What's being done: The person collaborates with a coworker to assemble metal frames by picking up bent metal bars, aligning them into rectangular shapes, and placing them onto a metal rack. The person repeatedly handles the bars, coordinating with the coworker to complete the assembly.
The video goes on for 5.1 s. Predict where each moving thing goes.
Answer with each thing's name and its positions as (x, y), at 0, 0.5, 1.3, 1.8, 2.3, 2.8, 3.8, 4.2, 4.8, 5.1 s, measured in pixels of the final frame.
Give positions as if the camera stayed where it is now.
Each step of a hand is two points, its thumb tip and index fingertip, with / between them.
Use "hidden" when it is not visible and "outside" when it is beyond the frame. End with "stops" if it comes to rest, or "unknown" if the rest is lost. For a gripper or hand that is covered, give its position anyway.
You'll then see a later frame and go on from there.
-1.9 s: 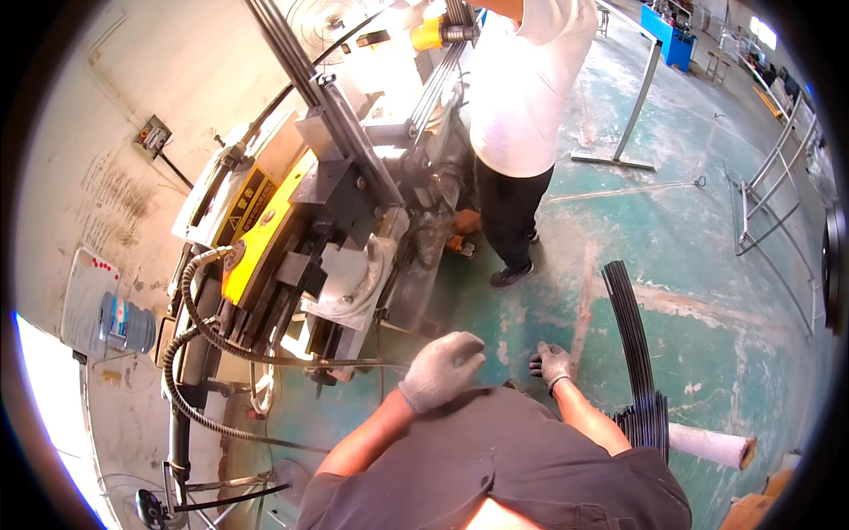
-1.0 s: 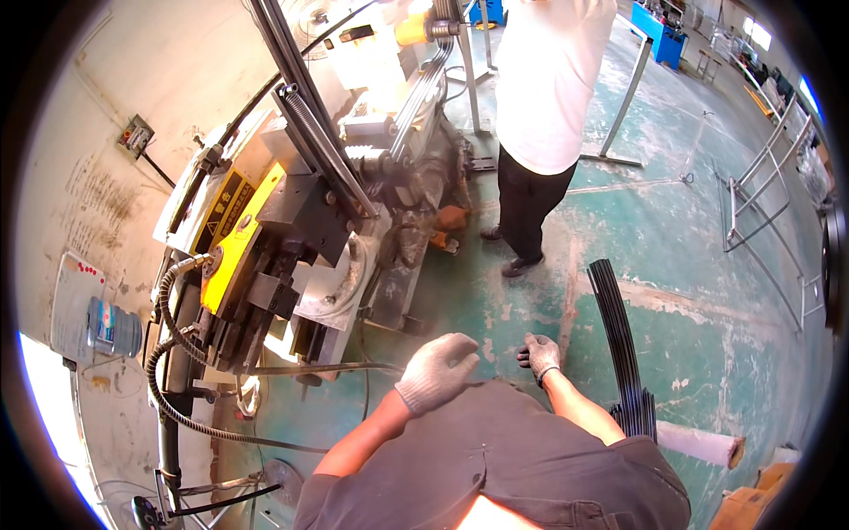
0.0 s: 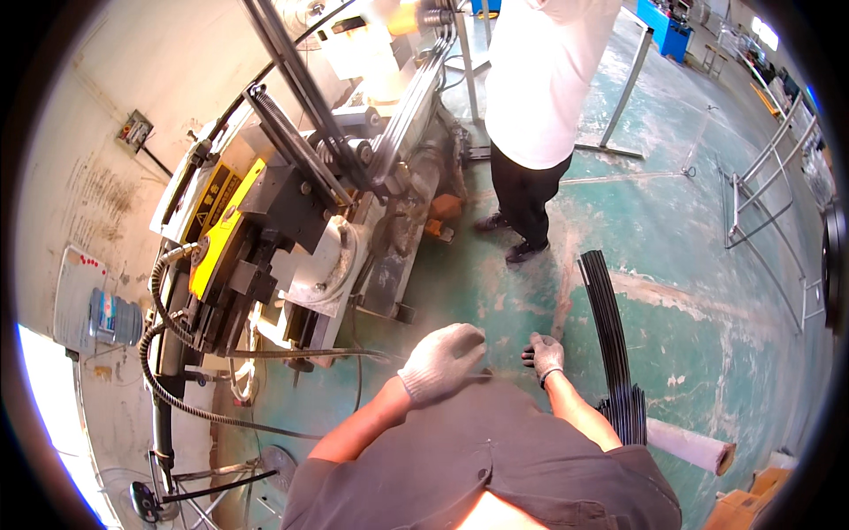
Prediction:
left hand: (483, 355)/(482, 341) (485, 339)/(485, 328) (524, 268)/(528, 264) (579, 203)/(581, 204) (614, 159)/(616, 162) (645, 155)/(646, 158) (653, 223)/(649, 222) (651, 273)/(644, 270) (697, 323)/(692, 327) (725, 379)/(721, 376)
right hand: (535, 333)/(530, 341) (529, 324)/(524, 331) (554, 303)/(549, 308) (614, 287)/(619, 294) (600, 291)/(608, 305) (623, 278)/(624, 293) (688, 348)/(682, 355) (747, 363)/(743, 367) (771, 365)/(768, 366) (766, 383)/(763, 384)

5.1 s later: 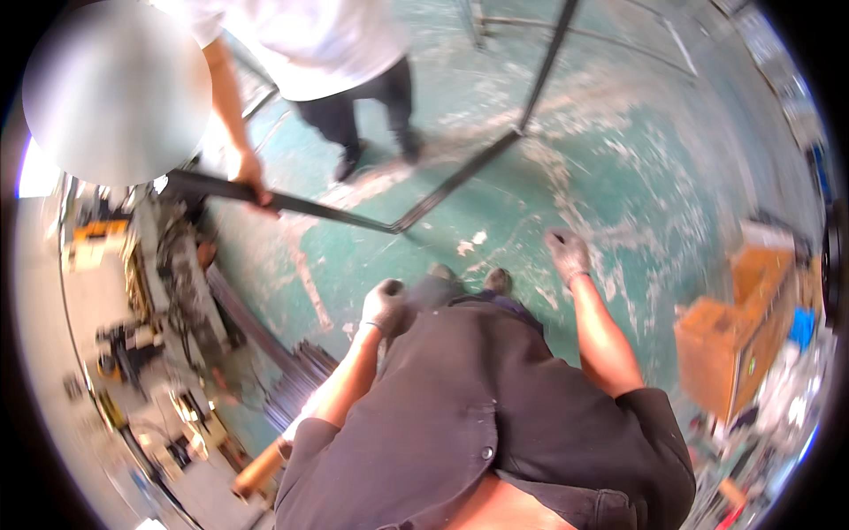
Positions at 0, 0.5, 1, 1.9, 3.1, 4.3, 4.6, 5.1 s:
single U-shaped black metal bar: hidden hidden (554, 139) (663, 243) (629, 348) (558, 196) (542, 170) (539, 150)
left hand: (401, 291)/(400, 285) (272, 255)/(267, 253) (208, 197)/(199, 217) (388, 181)/(369, 175) (537, 458)/(540, 456) (324, 298)/(318, 297) (309, 283)/(302, 283) (296, 270)/(290, 268)
right hand: (549, 235)/(551, 233) (611, 95)/(614, 91) outside (789, 180)/(783, 179) (711, 226)/(719, 217) (654, 67)/(655, 80) (634, 45)/(637, 59) (622, 32)/(627, 48)

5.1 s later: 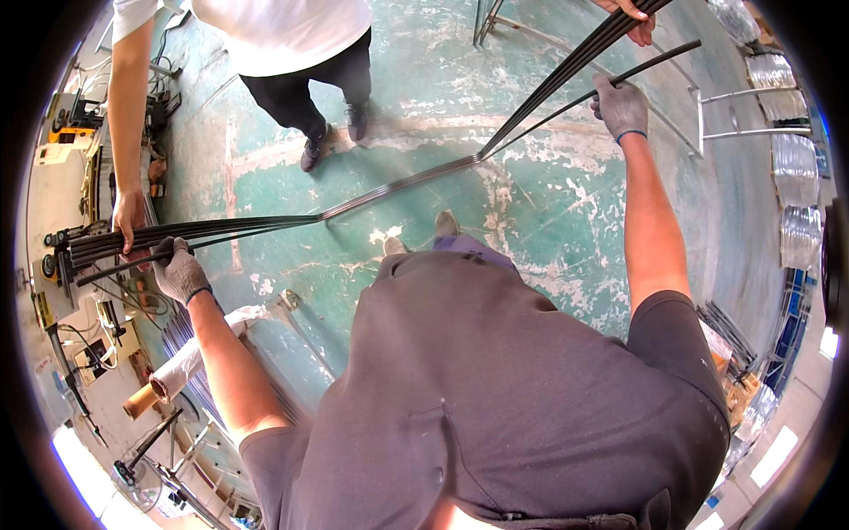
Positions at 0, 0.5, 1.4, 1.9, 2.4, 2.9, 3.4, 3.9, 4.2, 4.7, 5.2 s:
left hand: (177, 240)/(173, 237) (175, 240)/(169, 242) (174, 244)/(172, 250) (174, 244)/(171, 249) (175, 247)/(173, 256) (177, 248)/(174, 255) (205, 262)/(198, 268) (282, 273)/(276, 273) (298, 286)/(292, 286) (350, 308)/(342, 307) (342, 321)/(338, 318)
right hand: (598, 76)/(599, 96) (578, 63)/(579, 84) (586, 58)/(600, 80) (588, 62)/(598, 80) (591, 64)/(602, 83) (590, 65)/(601, 85) (585, 74)/(604, 81) (548, 135)/(560, 136) (526, 163)/(534, 164) (510, 201)/(516, 203) (515, 247)/(519, 248)

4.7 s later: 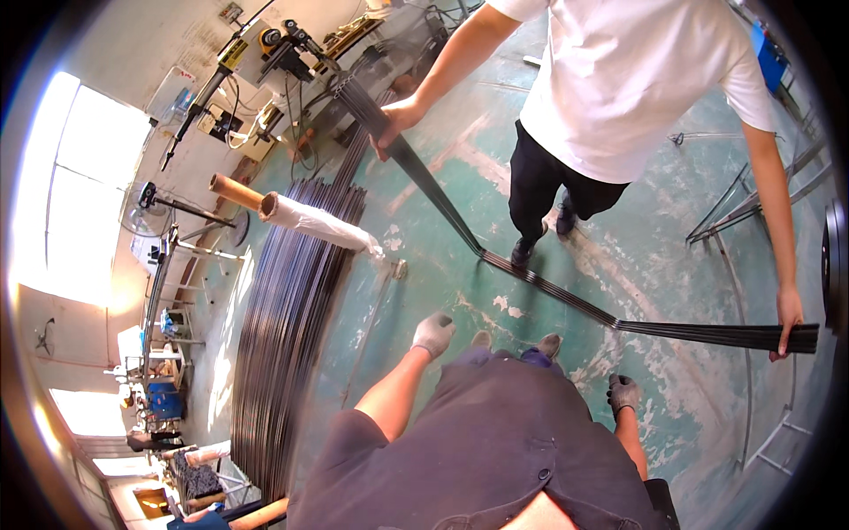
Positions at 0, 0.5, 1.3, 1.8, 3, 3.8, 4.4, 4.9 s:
left hand: (454, 326)/(448, 320) (438, 328)/(436, 322) (421, 351)/(422, 345) (428, 343)/(429, 338) (434, 340)/(433, 333) (425, 296)/(423, 290) (417, 250)/(414, 245) (425, 293)/(424, 291)
right hand: (613, 374)/(614, 379) (583, 406)/(584, 409) (569, 405)/(574, 407) (574, 417)/(577, 421) (590, 405)/(590, 409) (593, 404)/(591, 407) (586, 407)/(584, 409) (581, 416)/(579, 422)

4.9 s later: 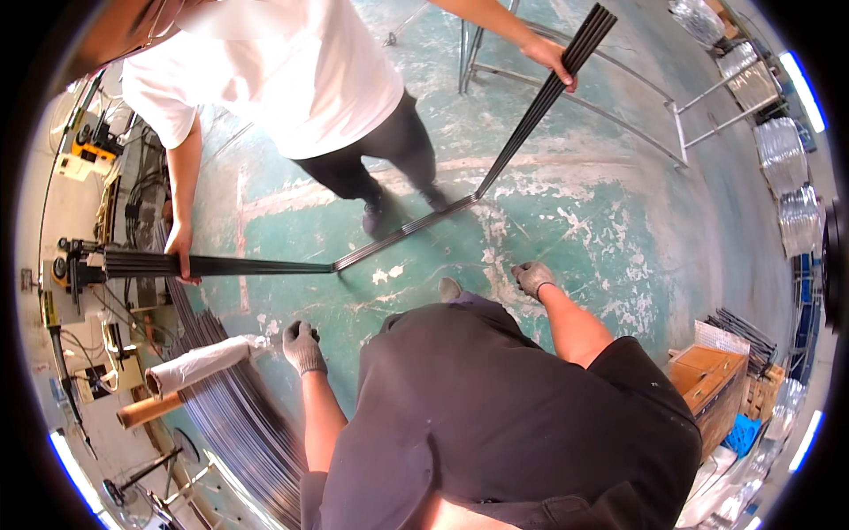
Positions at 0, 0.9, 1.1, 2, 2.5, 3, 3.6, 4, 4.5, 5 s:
left hand: (303, 323)/(302, 322) (286, 325)/(282, 321) (291, 324)/(289, 321) (322, 308)/(316, 309) (308, 277)/(297, 275) (305, 267)/(302, 265) (324, 270)/(310, 263) (325, 270)/(314, 262) (322, 273)/(313, 266) (319, 276)/(307, 267)
right hand: (514, 268)/(519, 273) (507, 263)/(514, 264) (509, 265)/(514, 268) (503, 221)/(516, 207) (485, 185)/(493, 182) (491, 175)/(499, 181) (492, 177)/(494, 174) (492, 179)/(494, 176) (492, 190)/(494, 187) (497, 193)/(494, 184)

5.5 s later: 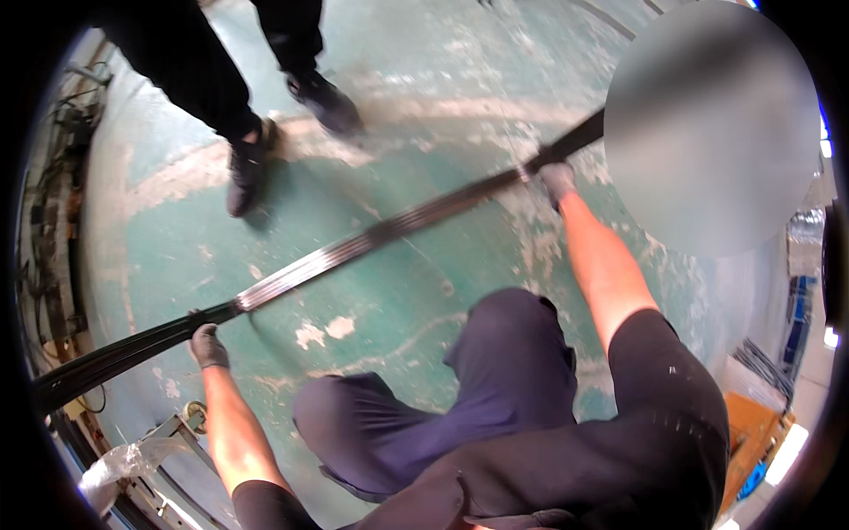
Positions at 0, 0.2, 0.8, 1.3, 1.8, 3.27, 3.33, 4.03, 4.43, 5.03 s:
bundle of U-shaped black metal bars: (382, 233) (390, 228) (346, 265) stops
right hand: (544, 178)/(539, 170) (542, 184)/(543, 170) (433, 347)/(419, 286) (661, 439)/(651, 381) (681, 446)/(675, 414) (713, 446)/(708, 409) (710, 449)/(704, 413) (688, 452)/(682, 423) (675, 430)/(671, 404) (684, 408)/(679, 382)

